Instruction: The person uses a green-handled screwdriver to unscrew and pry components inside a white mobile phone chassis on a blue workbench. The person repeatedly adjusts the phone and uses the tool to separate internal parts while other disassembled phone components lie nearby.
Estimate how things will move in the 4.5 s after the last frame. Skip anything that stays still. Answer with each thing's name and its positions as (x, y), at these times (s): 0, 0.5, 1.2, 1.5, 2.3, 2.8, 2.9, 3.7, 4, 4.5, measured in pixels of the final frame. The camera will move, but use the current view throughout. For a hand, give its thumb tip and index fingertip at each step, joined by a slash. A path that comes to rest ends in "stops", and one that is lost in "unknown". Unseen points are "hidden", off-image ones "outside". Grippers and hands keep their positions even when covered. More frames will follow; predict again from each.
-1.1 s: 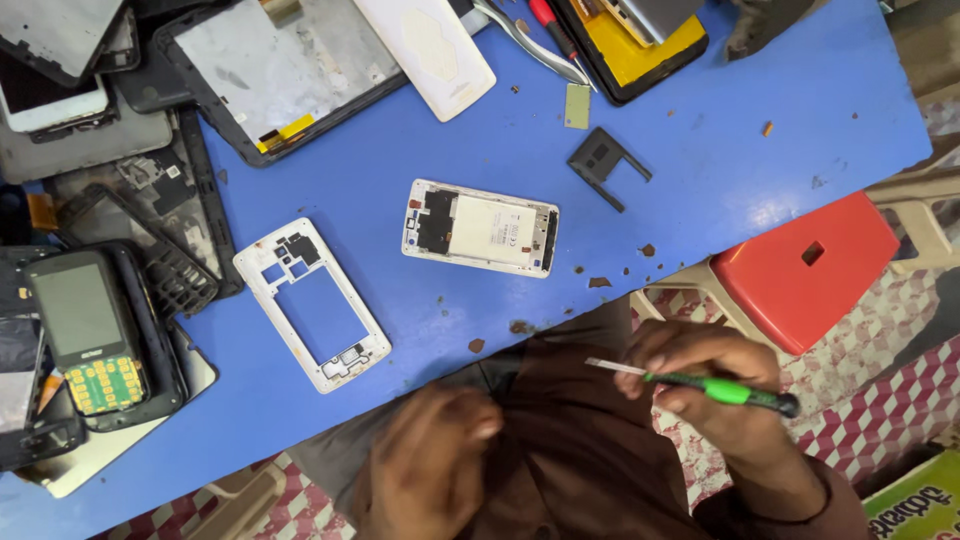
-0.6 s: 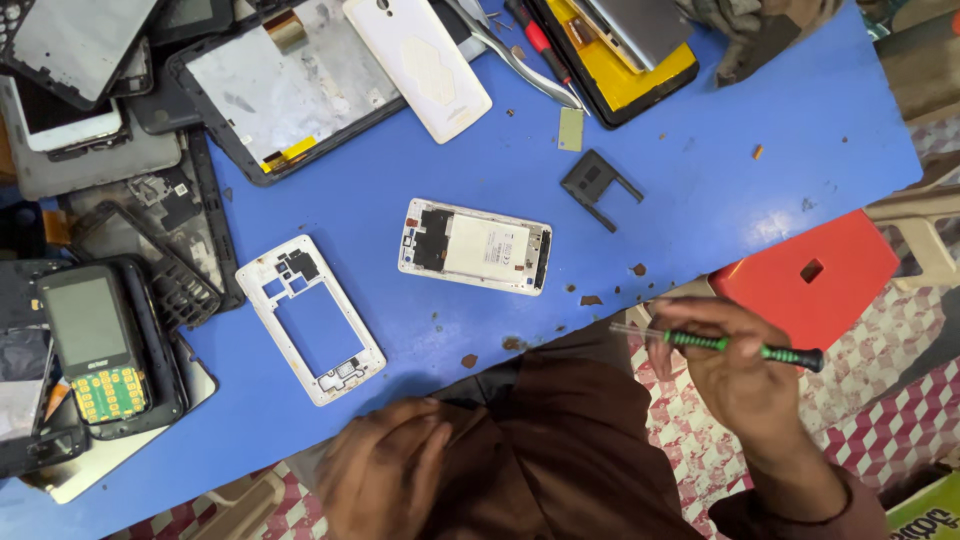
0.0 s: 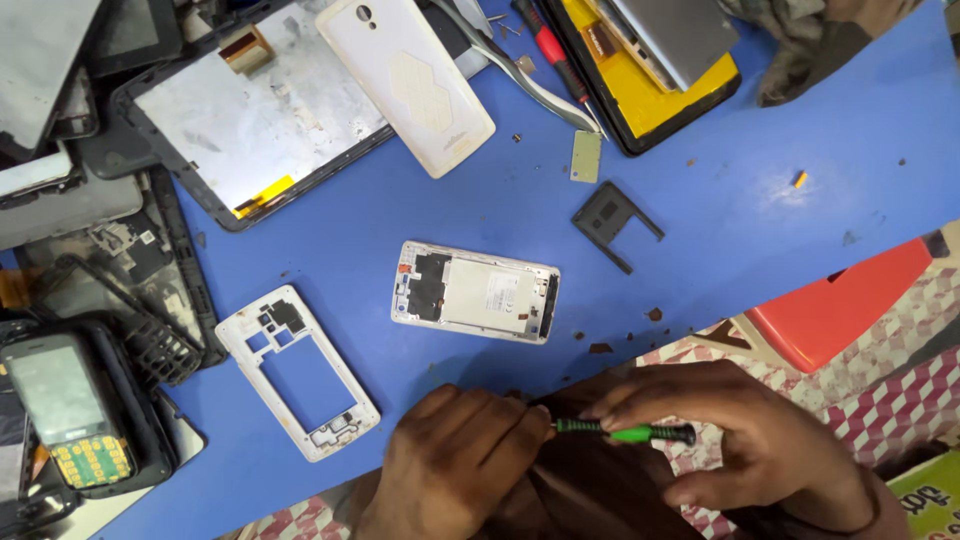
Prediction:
green and black screwdriver: (615, 430) (628, 313) (609, 290) (605, 293) (606, 297) stops
left hand: (530, 439)/(538, 418) (534, 344)/(510, 288) (537, 327)/(514, 274) (537, 318)/(517, 273) (542, 321)/(522, 270) stops
right hand: (660, 501)/(615, 427) (614, 339)/(592, 306) (585, 304)/(559, 291) (583, 310)/(554, 291) (586, 319)/(557, 290) (589, 319)/(557, 296) (591, 317)/(555, 298) (589, 309)/(559, 294) (599, 318)/(562, 297) (601, 318)/(560, 299)

